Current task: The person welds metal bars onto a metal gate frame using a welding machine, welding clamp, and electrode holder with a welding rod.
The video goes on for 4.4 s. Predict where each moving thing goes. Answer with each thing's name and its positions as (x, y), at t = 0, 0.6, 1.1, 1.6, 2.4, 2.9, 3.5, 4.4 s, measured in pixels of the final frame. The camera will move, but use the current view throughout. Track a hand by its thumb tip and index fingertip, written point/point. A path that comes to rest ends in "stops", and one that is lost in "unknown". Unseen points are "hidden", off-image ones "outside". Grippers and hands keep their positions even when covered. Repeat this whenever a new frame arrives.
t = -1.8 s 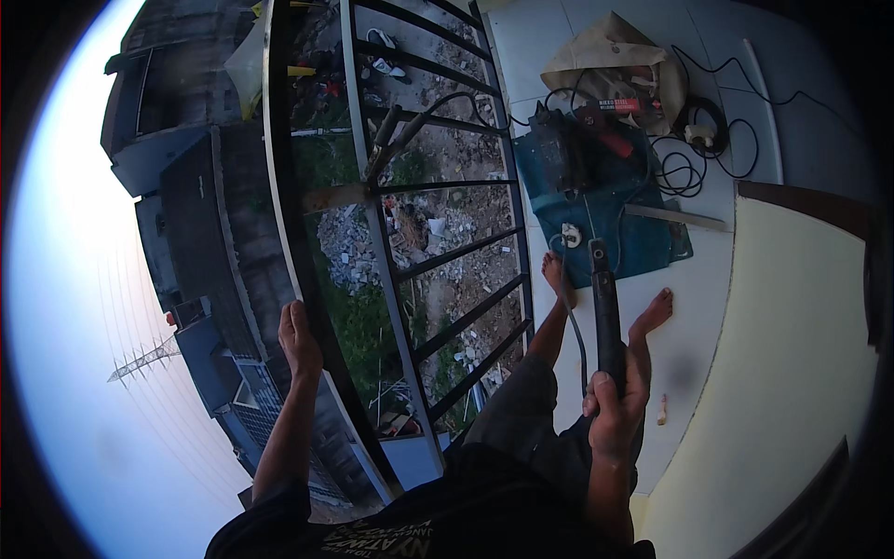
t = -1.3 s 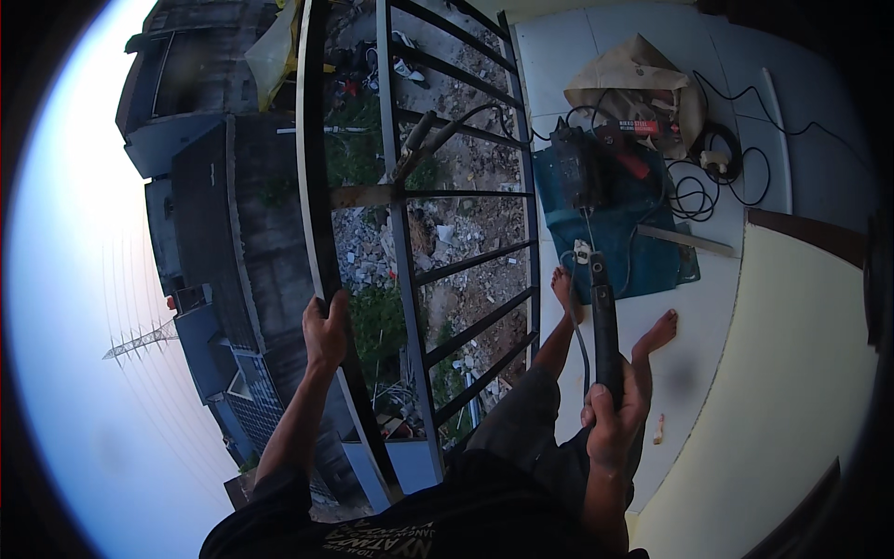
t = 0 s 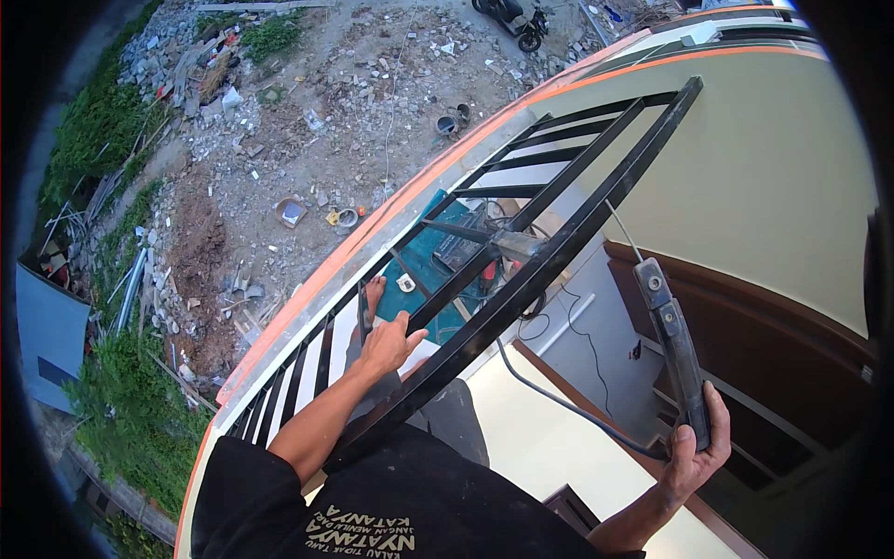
black electrode holder with welding rod: (677, 349) (544, 186) (529, 191) (525, 193) (535, 198) stops
right hand: (681, 428)/(707, 388) (579, 191)/(570, 172) (548, 193)/(539, 183) (548, 194)/(537, 185) (553, 201)/(546, 186) (557, 205)/(549, 191) (561, 202)/(557, 189) (557, 206)/(551, 195)

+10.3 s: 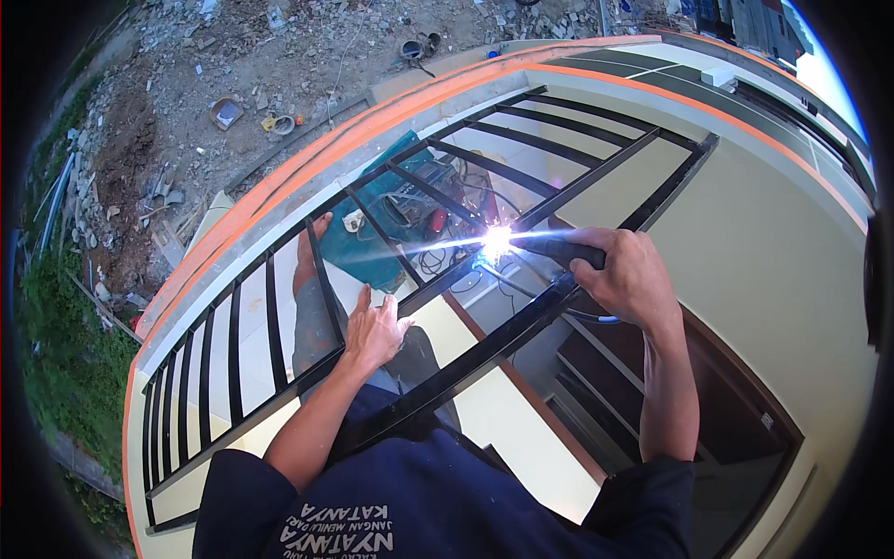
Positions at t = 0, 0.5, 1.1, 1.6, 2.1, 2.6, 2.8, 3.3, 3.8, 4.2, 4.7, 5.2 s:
black electrode holder with welding rod: (566, 250) (569, 251) (565, 252) (574, 246) (571, 248) (575, 248) (580, 245) (639, 272) (642, 381) (586, 399) (571, 409) (560, 409)
left hand: (412, 317)/(387, 306) (409, 321)/(385, 305) (410, 319)/(386, 306) (408, 322)/(384, 304) (409, 320)/(385, 305) (408, 320)/(384, 300) (409, 320)/(385, 305) (406, 317)/(383, 302) (387, 299)/(368, 272) (331, 267)/(303, 261) (410, 332)/(375, 312) (379, 325)/(353, 310)
right hand: (587, 269)/(578, 242) (589, 269)/(583, 243) (584, 269)/(576, 244) (596, 264)/(587, 235) (591, 269)/(586, 242) (594, 265)/(587, 238) (597, 265)/(593, 238) (649, 325)/(659, 297) (624, 414)/(619, 407) (571, 426)/(573, 402) (554, 434)/(558, 410) (545, 433)/(548, 409)

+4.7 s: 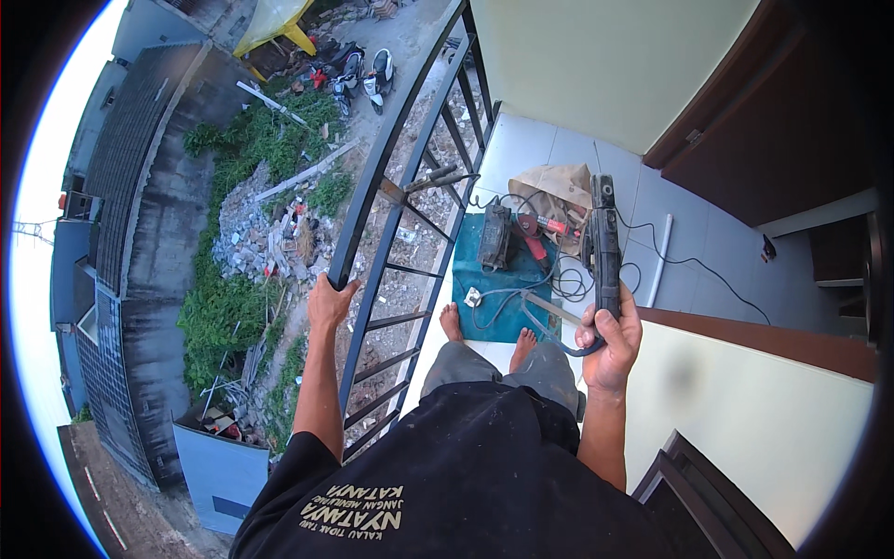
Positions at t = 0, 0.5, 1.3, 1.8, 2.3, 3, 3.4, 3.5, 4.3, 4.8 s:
black electrode holder with welding rod: (605, 256) (604, 271) (527, 292) (519, 301) (517, 296) (495, 279) (429, 248) (420, 247) (409, 234) (408, 233)
left hand: (354, 283)/(329, 280) (340, 288)/(328, 288) (311, 300)/(305, 306) (308, 305)/(304, 307) (307, 311)/(305, 312) (329, 304)/(320, 311) (307, 278)/(314, 289) (301, 278)/(310, 287) (304, 283)/(301, 284) (305, 283)/(302, 282)
right hand: (603, 311)/(606, 276) (602, 323)/(604, 290) (514, 318)/(518, 309) (506, 324)/(508, 318) (504, 320)/(506, 314) (503, 311)/(499, 299) (438, 291)/(446, 250) (430, 287)/(438, 247) (410, 265)/(421, 230) (409, 266)/(419, 231)

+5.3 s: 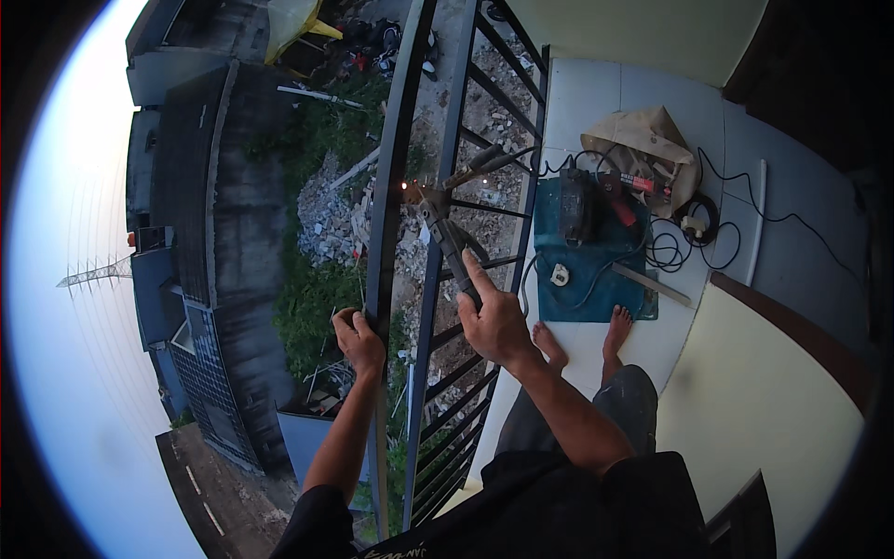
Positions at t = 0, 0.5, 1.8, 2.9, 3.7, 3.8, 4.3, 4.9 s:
black electrode holder with welding rod: (454, 257) (447, 256) (445, 255) (442, 257) (487, 274) (491, 274) (535, 286) (637, 324)
left hand: (355, 314)/(352, 312) (354, 313)/(352, 312) (354, 314)/(353, 312) (354, 314)/(354, 312) (352, 311)/(354, 312) (353, 309)/(356, 311) (365, 303)/(371, 308) (376, 289)/(384, 296)
right hand: (462, 298)/(470, 249) (456, 299)/(467, 251) (454, 300)/(464, 250) (451, 298)/(461, 251) (488, 309)/(501, 264) (493, 310)/(506, 264) (539, 326)/(557, 282) (632, 361)/(638, 336)

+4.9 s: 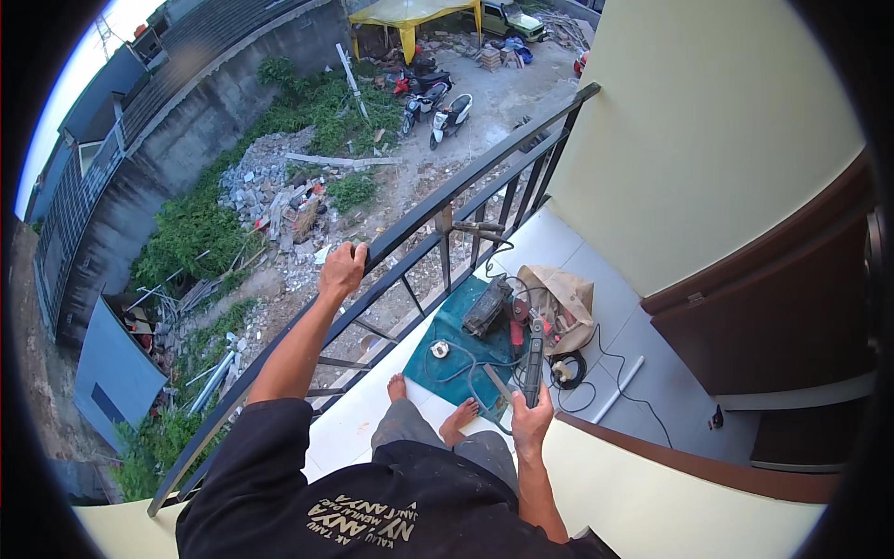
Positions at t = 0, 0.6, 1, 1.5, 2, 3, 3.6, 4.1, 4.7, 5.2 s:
black electrode holder with welding rod: (532, 370) (555, 374) (536, 366) (464, 384) (419, 389) (393, 372) (393, 374) stops
left hand: (362, 244)/(354, 255) (334, 322)/(314, 307) (334, 327)/(318, 315) (334, 336)/(332, 331) (340, 340)/(339, 336) (319, 364)/(323, 355) (319, 349)/(323, 354) (288, 316)/(320, 318) (307, 355)/(335, 327) (322, 365)/(336, 329)
right hand: (519, 393)/(528, 380) (537, 406)/(541, 398) (522, 393)/(524, 395) (452, 401)/(452, 407) (404, 412)/(406, 416) (379, 397)/(381, 401) (375, 402)/(382, 400) (369, 401)/(375, 409) stops

